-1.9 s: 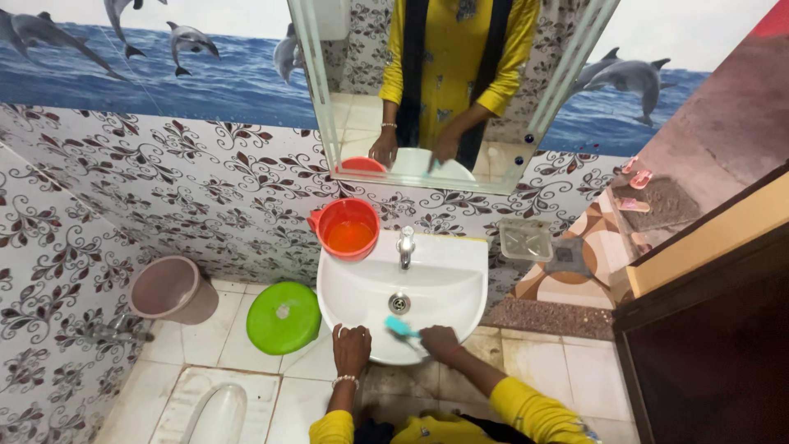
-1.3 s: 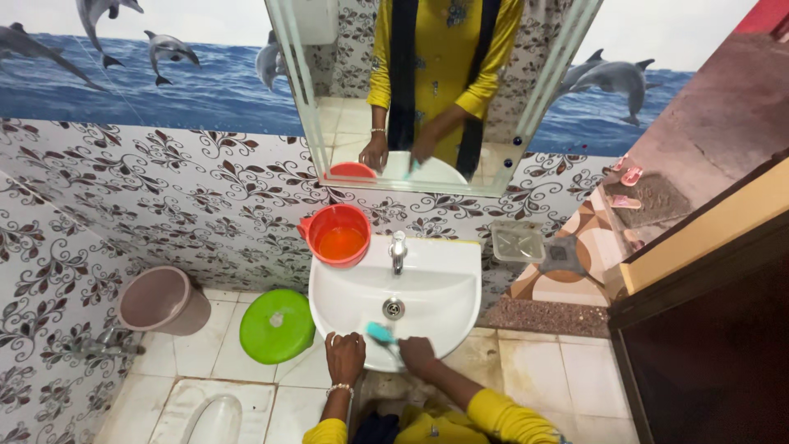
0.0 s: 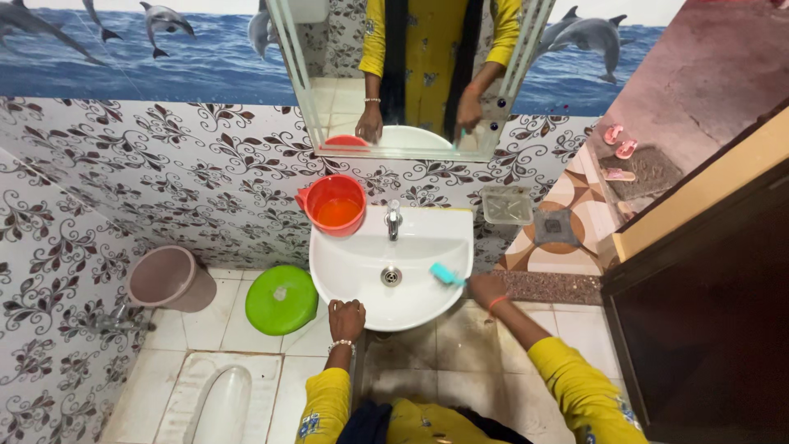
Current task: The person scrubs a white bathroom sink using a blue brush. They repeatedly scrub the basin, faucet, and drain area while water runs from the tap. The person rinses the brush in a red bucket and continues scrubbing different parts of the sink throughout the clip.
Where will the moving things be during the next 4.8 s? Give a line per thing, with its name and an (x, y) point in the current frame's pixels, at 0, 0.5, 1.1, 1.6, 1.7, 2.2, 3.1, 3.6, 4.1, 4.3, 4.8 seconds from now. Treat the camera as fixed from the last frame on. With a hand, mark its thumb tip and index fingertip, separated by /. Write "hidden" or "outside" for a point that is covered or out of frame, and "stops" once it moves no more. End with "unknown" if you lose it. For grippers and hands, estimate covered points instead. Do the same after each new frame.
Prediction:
turquoise scrub brush: (454, 279) (377, 320) (454, 275) (399, 315) (440, 293) (375, 319) (343, 211) (350, 211) (370, 253) (377, 291) (362, 294)
left hand: (363, 302)/(358, 306) (361, 304)/(358, 309) (361, 303)/(357, 310) (360, 299)/(358, 302) (356, 296)/(355, 299) (349, 286)/(348, 285) (348, 285)/(345, 279) (349, 287)/(349, 283) (347, 292)/(347, 286) (348, 299)/(344, 294) (360, 313)/(357, 311)
right hand: (466, 285)/(469, 287) (383, 325)/(387, 330) (466, 282)/(468, 282) (412, 321)/(414, 321) (454, 295)/(457, 298) (397, 331)/(397, 325) (358, 221)/(359, 217) (367, 214)/(367, 211) (392, 276)/(391, 261) (391, 315)/(391, 297) (367, 302)/(370, 297)

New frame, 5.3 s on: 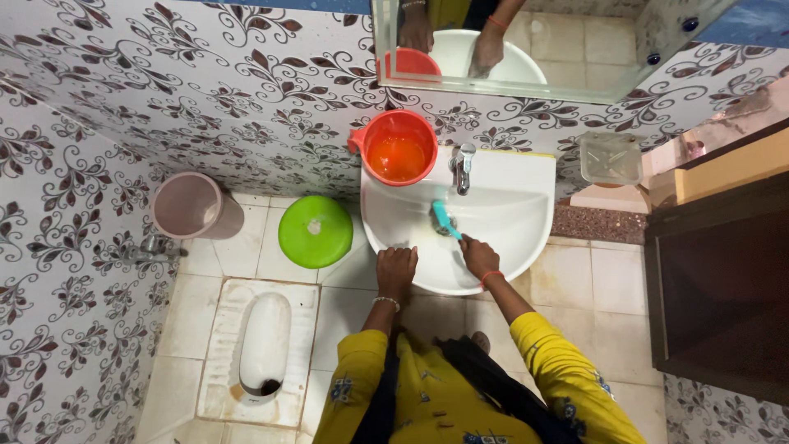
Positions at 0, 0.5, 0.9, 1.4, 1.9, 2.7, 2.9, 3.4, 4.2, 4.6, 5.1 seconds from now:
turquoise scrub brush: (452, 231) (413, 233) (465, 228) (433, 239) (451, 245) (477, 253) (439, 267) (524, 218) (524, 214) (422, 247) (517, 224)
right hand: (459, 241)/(460, 237) (425, 242)/(425, 238) (471, 236)/(472, 233) (443, 247)/(441, 240) (459, 253)/(461, 250) (489, 261)/(491, 262) (452, 279)/(455, 275) (539, 226)/(542, 229) (539, 230)/(540, 231) (437, 258)/(439, 260) (531, 231)/(535, 233)

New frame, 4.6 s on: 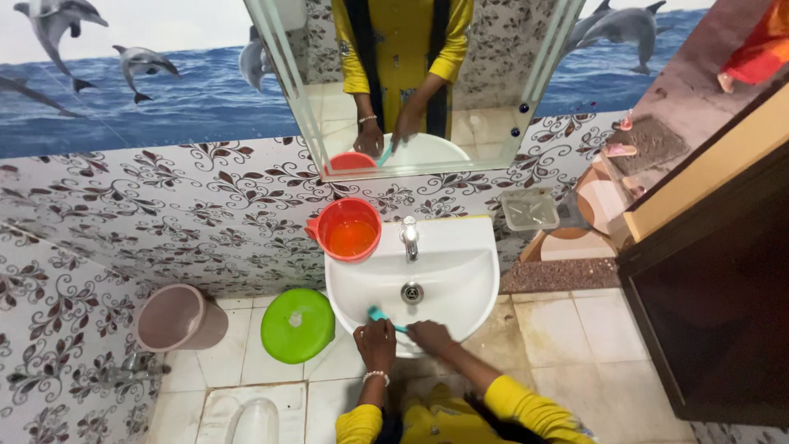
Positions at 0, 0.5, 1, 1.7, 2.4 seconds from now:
turquoise scrub brush: (392, 324) (473, 289) (450, 314) (398, 334) (420, 333)
right hand: (406, 332)/(410, 334) (487, 293)/(491, 295) (458, 316)/(462, 316) (413, 344)/(415, 343) (428, 343)/(432, 339)

